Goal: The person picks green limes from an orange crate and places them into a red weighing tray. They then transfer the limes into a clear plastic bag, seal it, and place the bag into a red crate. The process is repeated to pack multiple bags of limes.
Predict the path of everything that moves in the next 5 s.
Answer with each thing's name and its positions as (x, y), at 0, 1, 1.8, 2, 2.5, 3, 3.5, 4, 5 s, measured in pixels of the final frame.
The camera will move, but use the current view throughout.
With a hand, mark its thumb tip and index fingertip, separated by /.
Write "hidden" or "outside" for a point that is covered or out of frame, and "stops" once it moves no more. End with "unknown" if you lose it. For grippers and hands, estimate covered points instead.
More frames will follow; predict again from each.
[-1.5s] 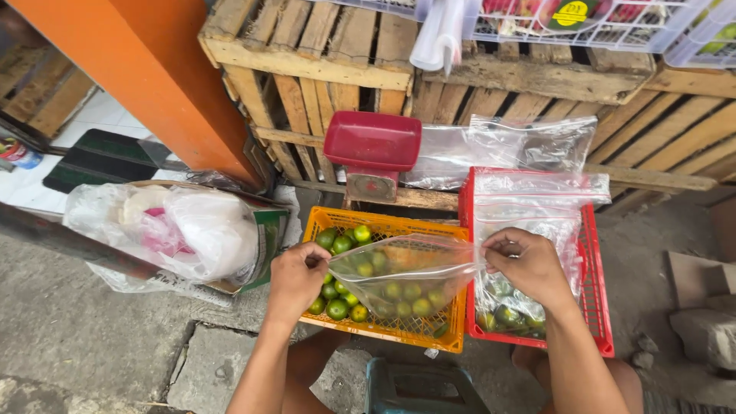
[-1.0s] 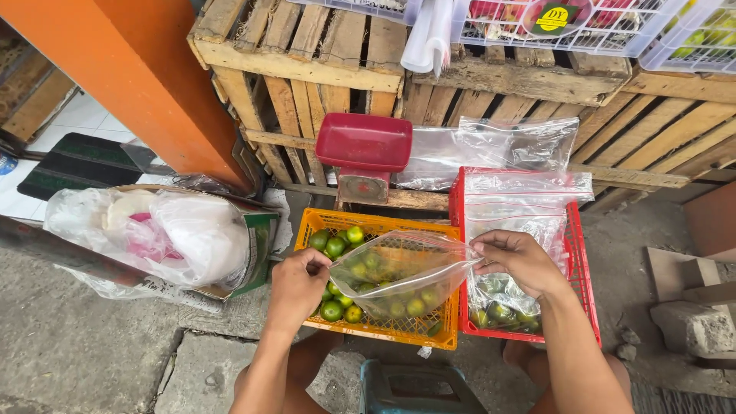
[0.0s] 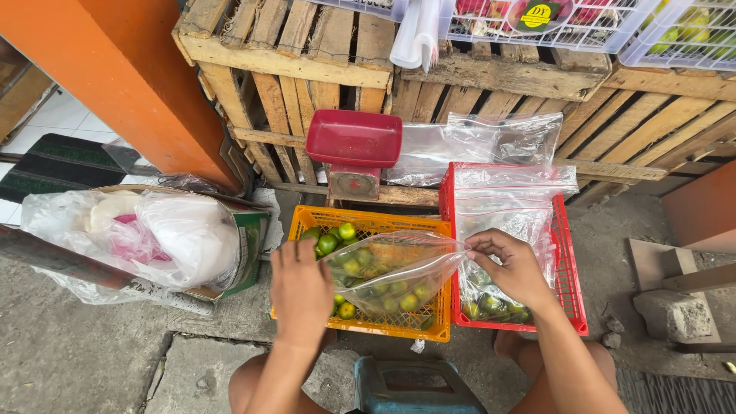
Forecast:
clear zip bag of limes: (393, 276) (360, 286) (354, 289) (346, 289) (347, 290) (396, 290) (391, 278) (389, 270) (393, 271)
left hand: (317, 262)/(317, 249) (438, 270)/(441, 272) (430, 285)/(424, 274) (440, 290)/(436, 280) (445, 287)/(453, 279) (333, 292)/(327, 266) (319, 277)/(329, 269) (323, 258)/(330, 258) (343, 267)/(347, 268)
right hand: (470, 255)/(466, 242) (447, 275)/(458, 268) (441, 286)/(450, 272) (448, 285)/(458, 272) (446, 295)/(450, 268) (478, 275)/(476, 271) (484, 257)/(480, 254) (483, 224)/(480, 220) (452, 252)/(449, 253)

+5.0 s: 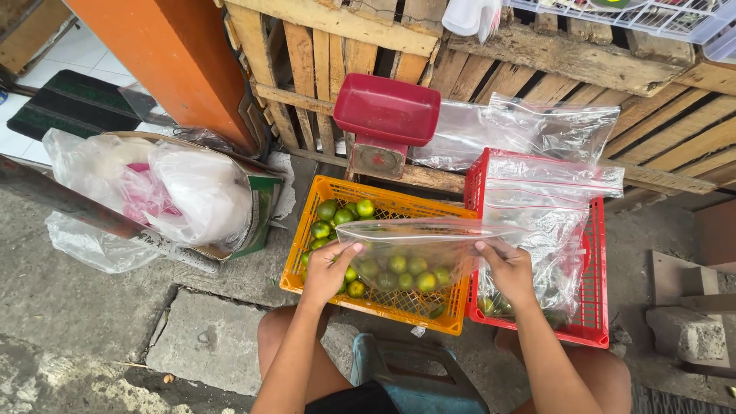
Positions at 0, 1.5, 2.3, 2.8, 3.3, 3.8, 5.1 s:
clear zip bag of limes: (414, 256) (412, 224) (418, 219) (418, 232) (412, 243) (418, 230) (573, 282)
left hand: (362, 246)/(366, 247) (357, 233)/(364, 244) (349, 231)/(357, 240) (361, 248)/(368, 258) (383, 282)/(371, 260) (377, 242)/(386, 249) (511, 276)/(512, 272)
right hand: (478, 244)/(475, 244) (459, 227)/(460, 228) (467, 222)/(469, 232) (456, 232)/(458, 237) (440, 273)/(450, 270) (456, 231)/(458, 237) (634, 288)/(639, 284)

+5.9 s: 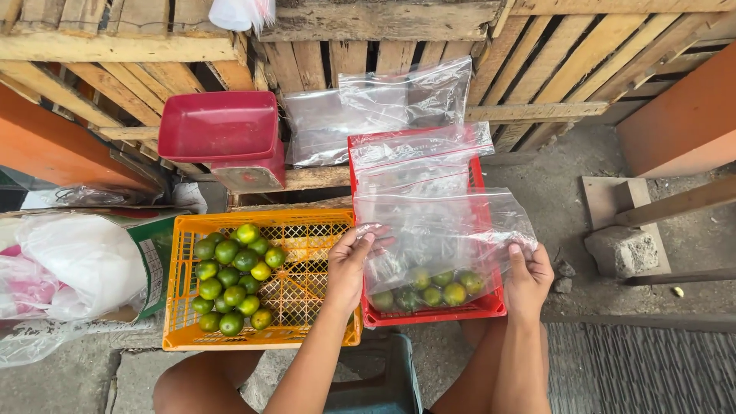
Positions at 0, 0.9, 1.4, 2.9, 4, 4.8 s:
clear zip bag of limes: (439, 247) (414, 114) (411, 122) (409, 132) (406, 145) (412, 156)
left hand: (371, 235)/(377, 223) (340, 104)/(321, 98) (392, 189)/(396, 157) (375, 123)/(343, 139) (386, 165)/(382, 151) (379, 133)/(369, 141)
right hand: (514, 246)/(518, 243) (480, 96)/(493, 86) (478, 93)/(484, 120) (463, 116)/(455, 111) (432, 146)/(457, 107) (443, 134)/(450, 117)

